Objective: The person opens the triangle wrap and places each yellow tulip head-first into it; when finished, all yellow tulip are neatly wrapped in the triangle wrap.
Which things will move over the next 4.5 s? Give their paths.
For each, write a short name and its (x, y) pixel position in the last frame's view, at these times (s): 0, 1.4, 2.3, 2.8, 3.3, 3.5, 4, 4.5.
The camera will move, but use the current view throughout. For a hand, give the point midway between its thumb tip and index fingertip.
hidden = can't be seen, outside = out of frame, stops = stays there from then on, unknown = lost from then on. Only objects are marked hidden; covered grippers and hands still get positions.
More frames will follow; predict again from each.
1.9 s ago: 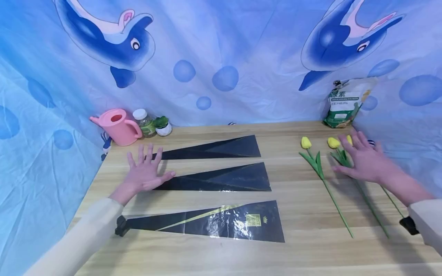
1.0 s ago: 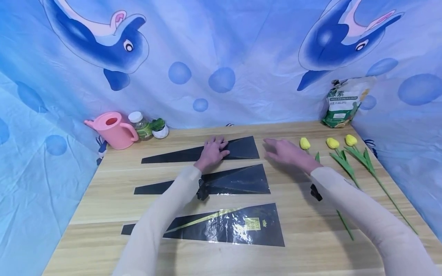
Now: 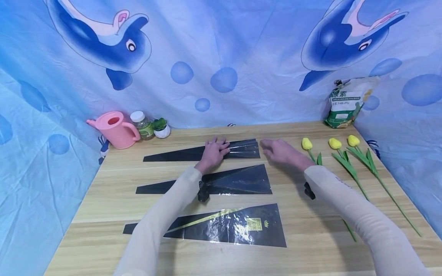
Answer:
right hand: (259, 146) (254, 141) (257, 141) (252, 135) (250, 130) (250, 130) (257, 130) (303, 143)

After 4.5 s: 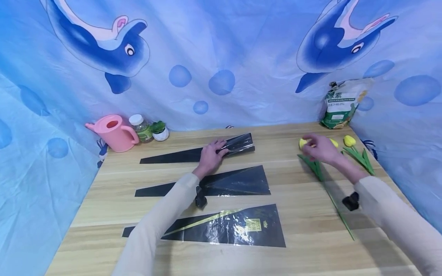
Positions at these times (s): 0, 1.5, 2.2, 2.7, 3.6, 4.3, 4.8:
yellow tulip with green stem: (323, 182) (325, 184) (322, 179) (312, 165) (299, 135) (297, 126) (286, 125)
right hand: (300, 143) (323, 181) (319, 174) (311, 161) (302, 130) (302, 120) (291, 119)

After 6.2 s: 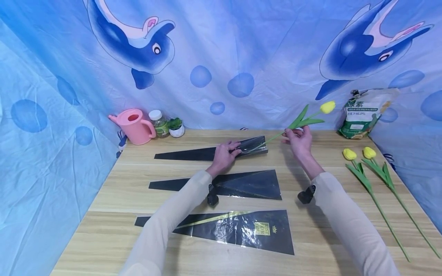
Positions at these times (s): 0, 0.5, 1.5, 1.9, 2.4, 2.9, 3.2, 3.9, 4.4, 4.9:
yellow tulip with green stem: (287, 132) (284, 134) (273, 142) (267, 144) (262, 145) (257, 146) (256, 147) (250, 148) (247, 150) (245, 151)
right hand: (288, 126) (289, 128) (287, 135) (285, 138) (282, 139) (277, 140) (280, 139) (273, 144) (272, 149) (281, 150)

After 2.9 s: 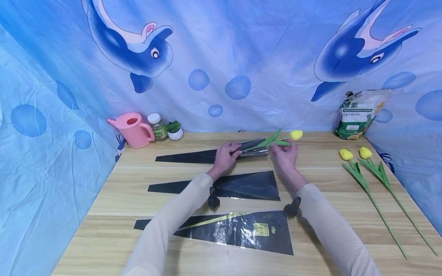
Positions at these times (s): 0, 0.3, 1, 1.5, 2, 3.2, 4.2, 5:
yellow tulip with green stem: (255, 147) (254, 148) (248, 150) (244, 151) (243, 153) (235, 154) (222, 154) (216, 155)
right hand: (274, 141) (277, 140) (271, 146) (270, 150) (278, 151) (279, 147) (267, 149) (264, 143)

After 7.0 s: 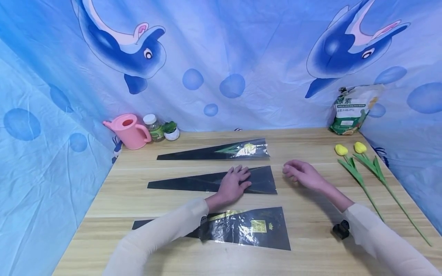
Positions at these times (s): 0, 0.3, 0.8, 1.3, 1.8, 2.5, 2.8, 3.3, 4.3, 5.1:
right hand: (283, 168) (283, 168) (278, 169) (272, 171) (271, 170) (272, 169) (273, 161) (269, 164) (269, 159) (265, 165)

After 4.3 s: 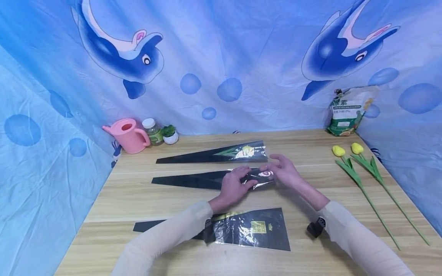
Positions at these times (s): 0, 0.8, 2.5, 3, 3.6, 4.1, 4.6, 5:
yellow tulip with green stem: (362, 189) (362, 189) hidden hidden (358, 185) (350, 176) (339, 160) (331, 150)

